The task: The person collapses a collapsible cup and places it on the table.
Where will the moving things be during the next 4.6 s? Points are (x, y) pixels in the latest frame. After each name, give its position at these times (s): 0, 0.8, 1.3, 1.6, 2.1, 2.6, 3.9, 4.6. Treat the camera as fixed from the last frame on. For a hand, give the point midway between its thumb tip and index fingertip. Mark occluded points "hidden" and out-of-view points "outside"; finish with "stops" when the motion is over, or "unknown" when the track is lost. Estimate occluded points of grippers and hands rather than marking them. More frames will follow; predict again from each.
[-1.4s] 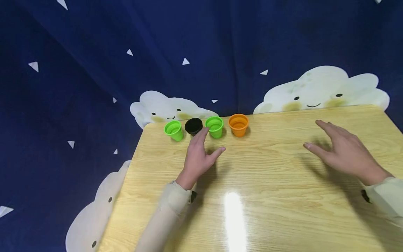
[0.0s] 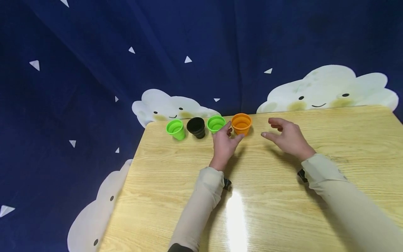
orange collapsible cup: (241, 124) (242, 123) (243, 122) (244, 122) (249, 125) (254, 133) (254, 145) (259, 140)
left hand: (239, 128) (240, 125) (241, 122) (240, 121) (244, 124) (251, 134) stops
right hand: (267, 126) (251, 123) (252, 120) (251, 120) (256, 125) (262, 133) (264, 136) (266, 132)

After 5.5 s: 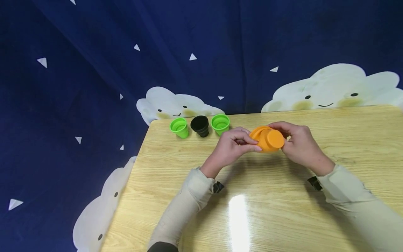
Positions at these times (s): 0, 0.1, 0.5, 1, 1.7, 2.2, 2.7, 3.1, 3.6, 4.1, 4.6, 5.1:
orange collapsible cup: (268, 139) (267, 139) (262, 136) (256, 131) (259, 133) (260, 132) (259, 133) (259, 136) (259, 135) (261, 129) stops
left hand: (260, 146) (260, 145) (254, 139) (250, 134) (256, 141) (254, 137) (250, 133) (250, 136) (249, 136) (252, 131) stops
right hand: (273, 133) (272, 131) (270, 128) (266, 138) (267, 139) (271, 135) (270, 129) (268, 133) (270, 129) (272, 128) (267, 130) (266, 129)

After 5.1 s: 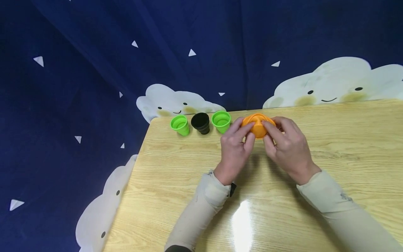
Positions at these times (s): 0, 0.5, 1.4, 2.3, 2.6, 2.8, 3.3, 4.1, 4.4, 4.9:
orange collapsible cup: hidden hidden hidden hidden hidden hidden hidden (253, 125) (248, 126) (244, 126)
left hand: (253, 126) (253, 124) (244, 122) (244, 123) (247, 126) (248, 127) (246, 127) (246, 132) (246, 135) (245, 135)
right hand: (268, 126) (271, 124) (272, 122) (265, 123) (264, 125) (262, 125) (257, 125) (254, 129) (252, 130) (249, 129)

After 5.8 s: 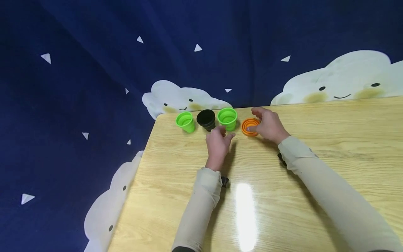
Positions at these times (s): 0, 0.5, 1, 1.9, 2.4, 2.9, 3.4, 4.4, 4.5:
green collapsible cup: (228, 119) (228, 119) (229, 118) (244, 125) (256, 134) (258, 138) (262, 149) (261, 136) (260, 133)
left hand: (233, 133) (226, 127) (228, 120) (239, 124) (251, 136) (252, 136) (256, 134) (257, 141) (255, 139)
right hand: (251, 119) (238, 117) (236, 117) (254, 126) (262, 136) (268, 137) (272, 134) (272, 127) (272, 127)

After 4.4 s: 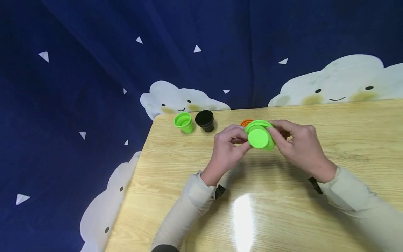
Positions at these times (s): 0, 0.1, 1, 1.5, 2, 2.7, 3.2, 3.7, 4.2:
left hand: (255, 142) (253, 140) (258, 142) (252, 135) (251, 135) (250, 133) (254, 131) (254, 129) (253, 127)
right hand: (270, 128) (270, 128) (268, 136) (276, 127) (270, 127) (272, 127) (269, 130) (269, 127) (275, 126)

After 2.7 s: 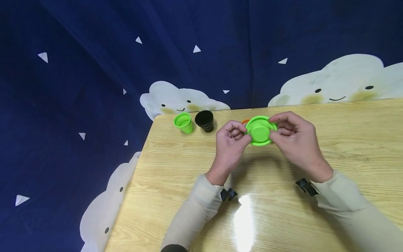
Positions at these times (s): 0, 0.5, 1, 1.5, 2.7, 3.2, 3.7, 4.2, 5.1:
green collapsible cup: (261, 131) (260, 130) (260, 129) (263, 129) (257, 125) (252, 126) (244, 122) (235, 123) (228, 128)
left hand: (250, 134) (254, 131) (253, 129) (252, 127) (246, 127) (245, 128) (240, 126) (232, 127) (228, 134)
right hand: (272, 127) (269, 130) (268, 127) (275, 126) (267, 125) (262, 127) (250, 123) (241, 125) (234, 128)

